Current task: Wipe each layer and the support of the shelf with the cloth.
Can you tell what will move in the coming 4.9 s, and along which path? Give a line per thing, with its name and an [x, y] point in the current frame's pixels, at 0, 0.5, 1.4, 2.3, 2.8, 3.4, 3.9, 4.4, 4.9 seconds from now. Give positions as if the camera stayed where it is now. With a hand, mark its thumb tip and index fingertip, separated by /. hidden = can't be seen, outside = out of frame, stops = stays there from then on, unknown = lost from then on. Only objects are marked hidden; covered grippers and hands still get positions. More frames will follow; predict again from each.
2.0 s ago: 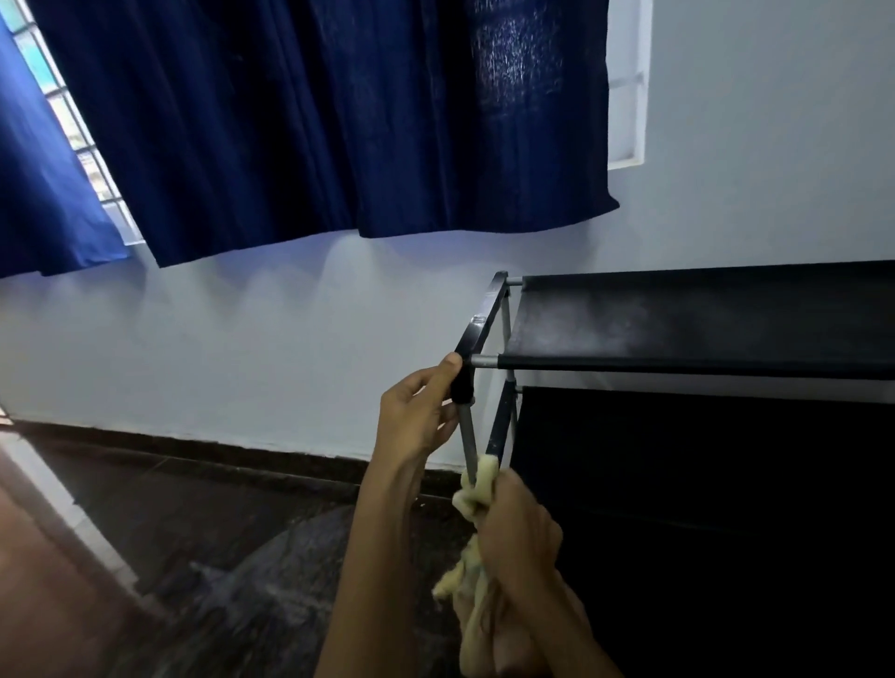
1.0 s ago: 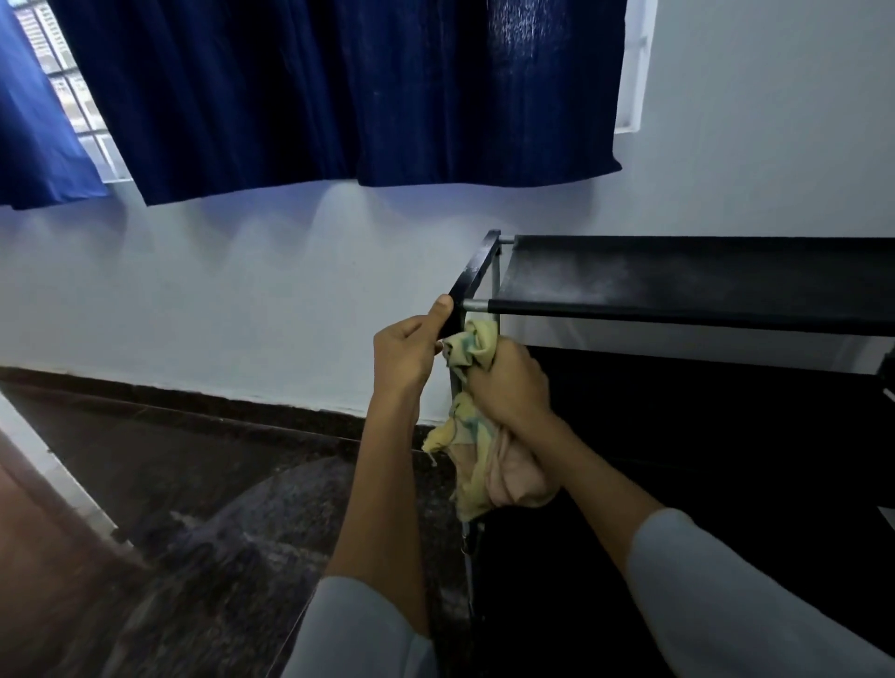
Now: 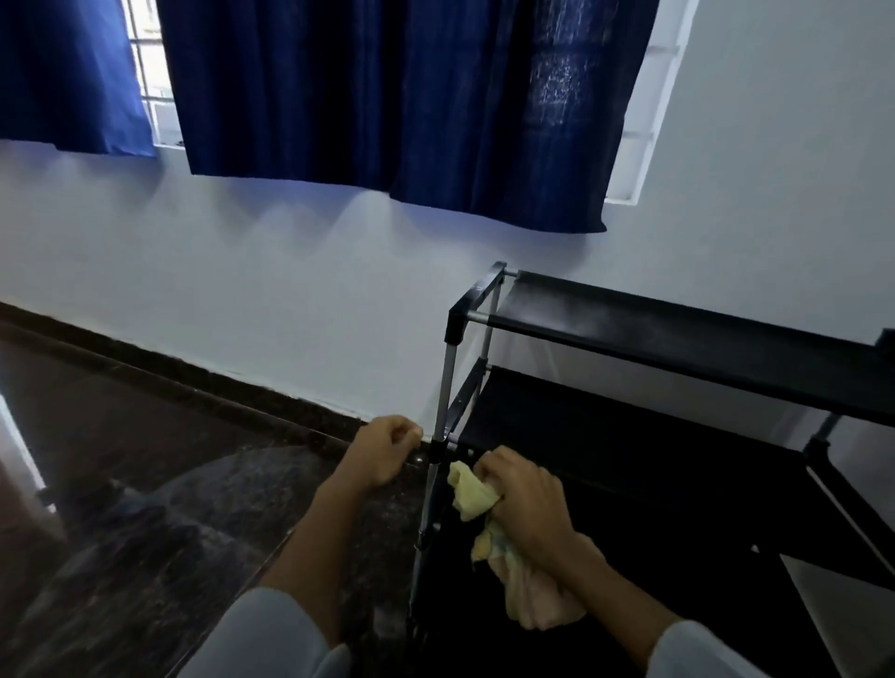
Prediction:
yellow and peach cloth: [517, 559] [452, 531] [427, 495] [414, 543] [407, 538] [412, 555] [438, 651] [397, 604] [404, 593]
left hand: [420, 427]/[419, 436] [436, 406]/[440, 437] [438, 420]/[447, 440] [434, 419]/[448, 434] [431, 419]/[446, 436] [434, 419]/[447, 437] [433, 437]/[420, 443] [427, 465]/[436, 491] [428, 471]/[437, 495]
right hand: [480, 486]/[475, 474] [425, 524]/[415, 500] [448, 453]/[450, 450] [428, 498]/[430, 499] [425, 488]/[430, 483] [424, 503]/[428, 503] [450, 604]/[452, 602] [413, 568]/[422, 556] [413, 572]/[409, 570]

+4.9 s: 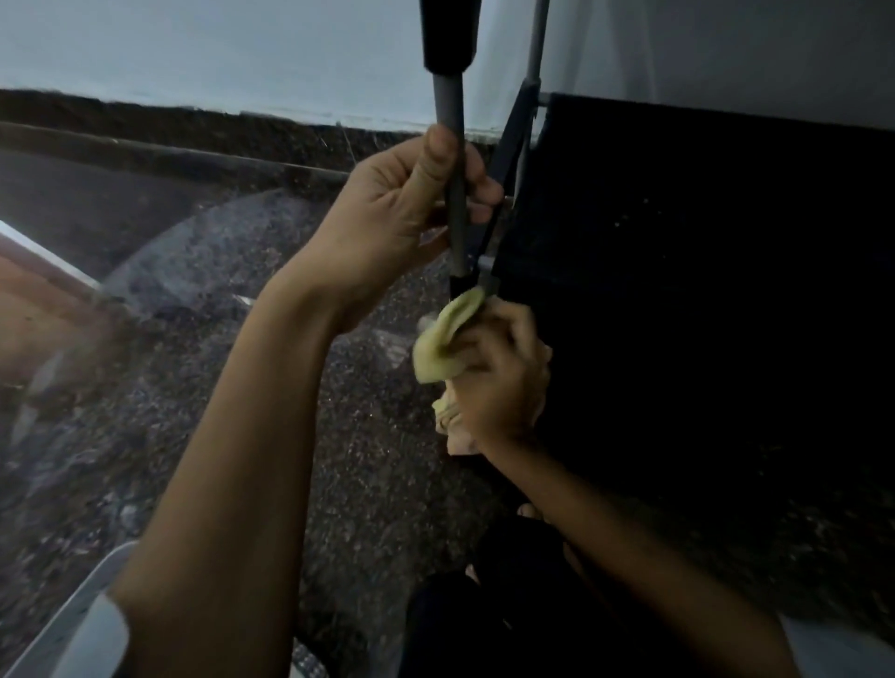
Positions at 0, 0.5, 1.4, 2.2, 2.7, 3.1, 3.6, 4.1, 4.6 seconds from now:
yellow and peach cloth: [450, 375] [488, 402] [515, 418] [518, 450] [517, 448] [517, 442] [517, 436] [555, 442] hidden
left hand: [448, 129]/[483, 186] [452, 129]/[483, 186] [448, 135]/[483, 191] [445, 140]/[486, 193] [455, 148]/[487, 181] [451, 139]/[483, 180] [448, 155]/[491, 203] [486, 287]/[455, 250] unknown
right hand: [461, 343]/[452, 340] [446, 385]/[438, 375] [490, 359]/[492, 352] [492, 403]/[500, 396] [498, 408]/[502, 417] unknown

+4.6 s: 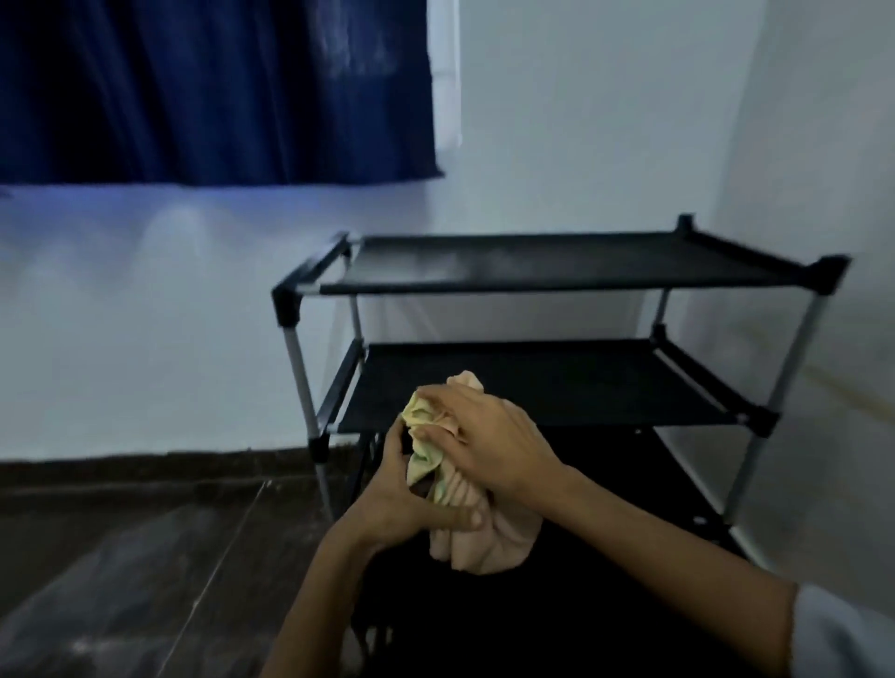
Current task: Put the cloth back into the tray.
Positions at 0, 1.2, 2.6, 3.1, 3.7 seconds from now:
yellow and peach cloth: [473, 482] [631, 370] outside outside outside
left hand: [473, 527]/[429, 420] [612, 351]/[623, 348] outside outside outside
right hand: [414, 425]/[414, 390] [640, 334]/[630, 347] outside outside outside

